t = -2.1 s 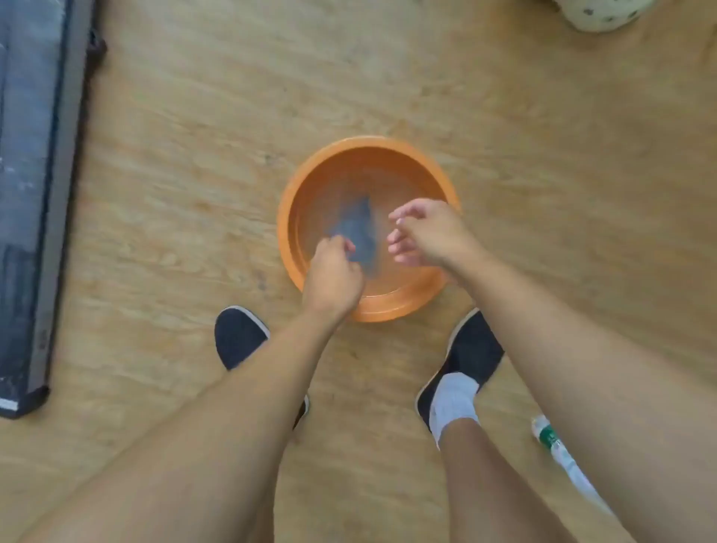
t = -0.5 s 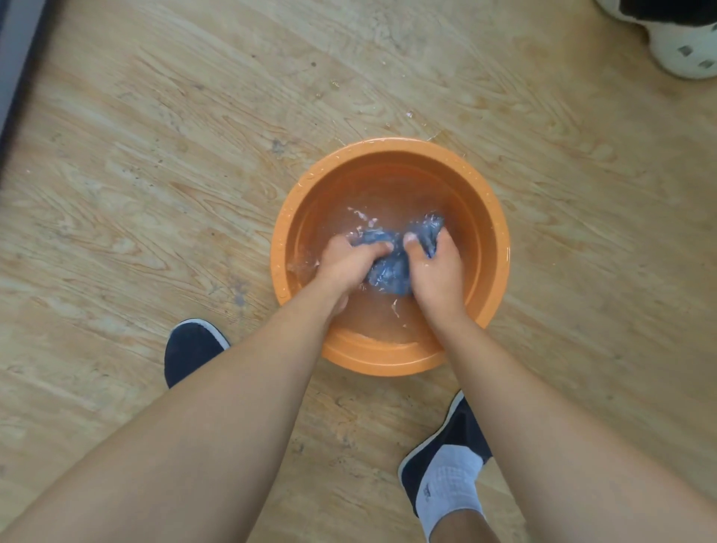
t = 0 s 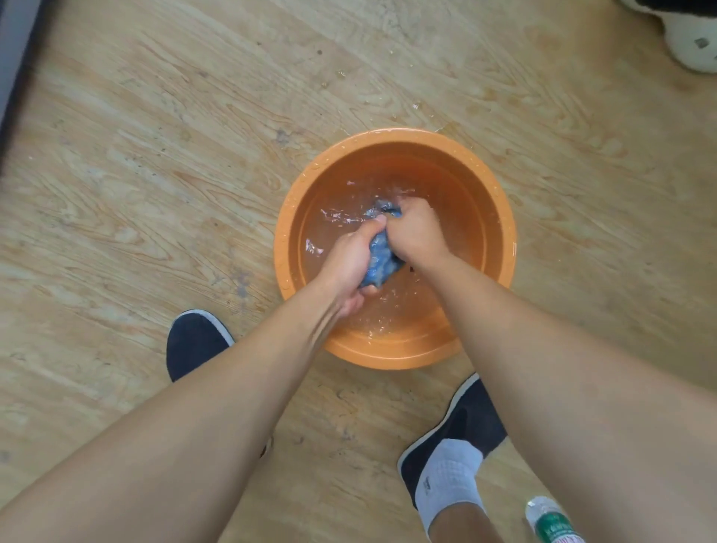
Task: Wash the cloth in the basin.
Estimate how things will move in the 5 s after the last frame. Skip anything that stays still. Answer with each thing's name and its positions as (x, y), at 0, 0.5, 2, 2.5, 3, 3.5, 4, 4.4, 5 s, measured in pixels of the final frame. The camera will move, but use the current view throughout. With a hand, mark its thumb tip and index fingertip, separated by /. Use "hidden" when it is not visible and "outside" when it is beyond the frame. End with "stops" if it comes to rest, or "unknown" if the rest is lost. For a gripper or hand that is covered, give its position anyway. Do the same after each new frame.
blue striped cloth: (382, 252) (383, 237) (386, 252) (385, 270) (395, 235) (396, 234) (374, 222) (387, 256) (387, 269)
left hand: (382, 219)/(394, 239) (365, 228)/(371, 234) (348, 237)/(340, 237) (340, 257)/(328, 244) (357, 249)/(349, 220) (373, 218)/(362, 218) (357, 229)/(374, 236) (372, 221)/(380, 228) (370, 222)/(393, 233)
right hand: (383, 221)/(375, 219) (391, 239)/(391, 238) (414, 223)/(426, 224) (427, 281)/(425, 262) (408, 247)/(433, 220) (429, 259)/(425, 247) (364, 224)/(359, 239) (410, 228)/(403, 232) (379, 218)/(389, 241)

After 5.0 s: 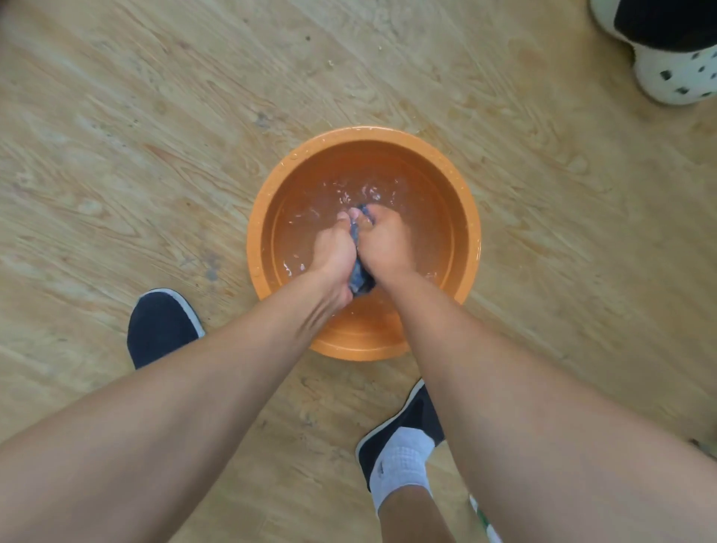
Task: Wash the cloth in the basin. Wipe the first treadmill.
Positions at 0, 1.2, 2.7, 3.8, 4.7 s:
blue striped cloth: (358, 263) (366, 255) (375, 276) hidden hidden
left hand: (346, 215)/(368, 228) (363, 230)/(362, 227) (314, 259)/(312, 249) unknown
right hand: (356, 213)/(363, 236) (379, 227)/(360, 219) (383, 186)/(374, 246) unknown

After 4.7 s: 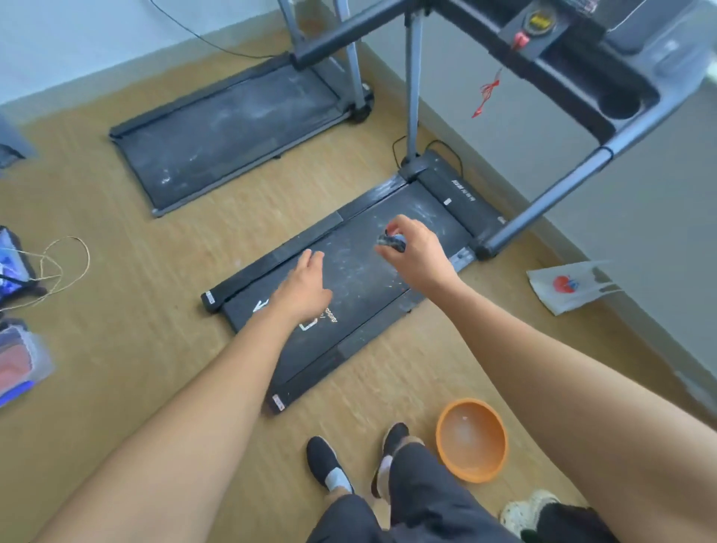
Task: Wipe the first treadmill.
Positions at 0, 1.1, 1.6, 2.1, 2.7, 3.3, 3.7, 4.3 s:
blue striped cloth: (392, 241) (466, 58) outside outside outside outside outside outside
left hand: (325, 289)/(319, 252) (461, 39)/(447, 48) outside outside outside outside outside outside
right hand: (379, 243)/(388, 235) (481, 67)/(480, 73) (467, 29)/(478, 23) outside outside outside/(477, 16) outside outside

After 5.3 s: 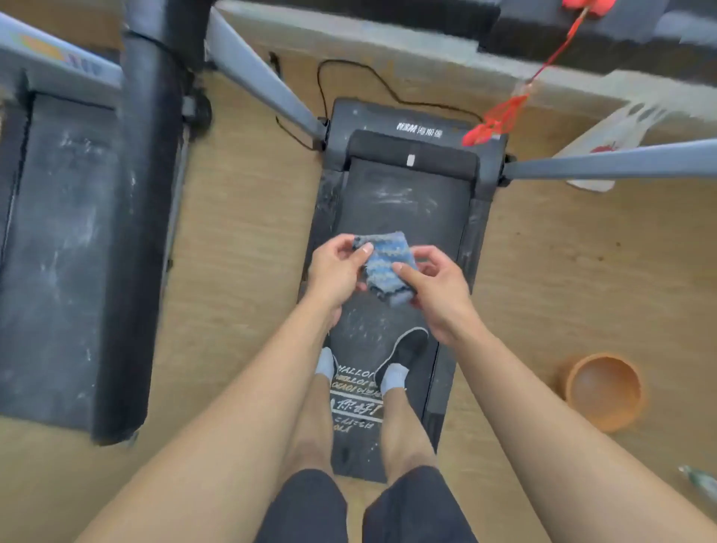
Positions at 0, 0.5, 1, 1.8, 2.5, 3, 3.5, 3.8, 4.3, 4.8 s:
blue striped cloth: (387, 265) (375, 239) (354, 207) (356, 212) (352, 218) (367, 236) (375, 233) (396, 182) (404, 191) (404, 213)
left hand: (368, 248)/(370, 246) (344, 252)/(344, 251) (331, 215)/(328, 200) (330, 214)/(329, 198) (330, 214)/(330, 198) (330, 215)/(330, 198) (330, 216)/(330, 199) (330, 216)/(330, 199) (330, 215)/(330, 198) (343, 213)/(332, 199)
right hand: (392, 266)/(398, 257) (375, 241)/(373, 237) (355, 220)/(357, 202) (348, 226)/(350, 206) (344, 239)/(346, 214) (357, 260)/(362, 232) (358, 256)/(370, 228) (373, 195)/(394, 171) (380, 205)/(400, 182) (381, 228)/(400, 205)

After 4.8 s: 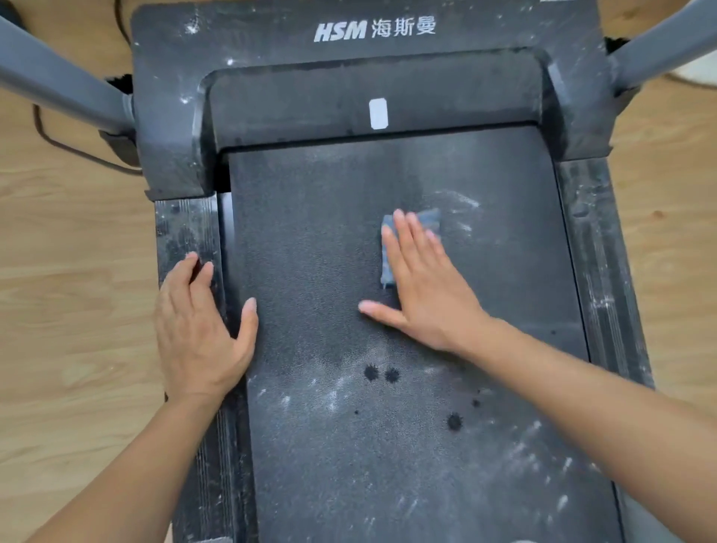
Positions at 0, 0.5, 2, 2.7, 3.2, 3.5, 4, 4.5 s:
blue striped cloth: (410, 245) (439, 318) (531, 246) (538, 294) (476, 152) (271, 189) (520, 167) (242, 186)
left hand: (244, 297)/(204, 269) (254, 305)/(257, 262) (257, 312)/(258, 267) (258, 311)/(259, 266) (255, 309)/(257, 265) (254, 308)/(254, 268) (255, 307)/(259, 264) (252, 309)/(250, 269)
right hand: (363, 302)/(392, 226) (399, 388)/(420, 303) (474, 304)/(516, 230) (480, 348)/(521, 273) (399, 165)/(477, 130) (223, 253)/(251, 173) (451, 190)/(516, 151) (207, 238)/(220, 173)

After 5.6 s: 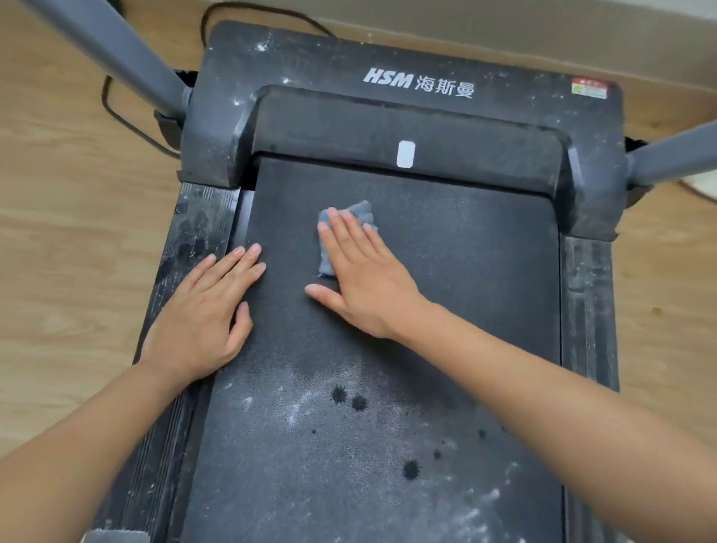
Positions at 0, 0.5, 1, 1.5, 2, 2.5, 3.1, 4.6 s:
blue striped cloth: (346, 236) (462, 281) (513, 270) (432, 247) (342, 258) (456, 282) (459, 322) (349, 313)
left hand: (243, 304)/(259, 264) (244, 306)/(260, 267) (241, 305)/(258, 267) (193, 355)/(193, 306) (188, 355)/(190, 307) (192, 353)/(195, 307) (180, 362)/(192, 310) (176, 355)/(191, 313)
right hand: (314, 283)/(333, 220) (453, 271)/(455, 240) (496, 309)/(504, 296) (367, 270)/(430, 230) (294, 314)/(339, 247) (391, 319)/(452, 264) (399, 365)/(461, 309) (290, 366)/(343, 300)

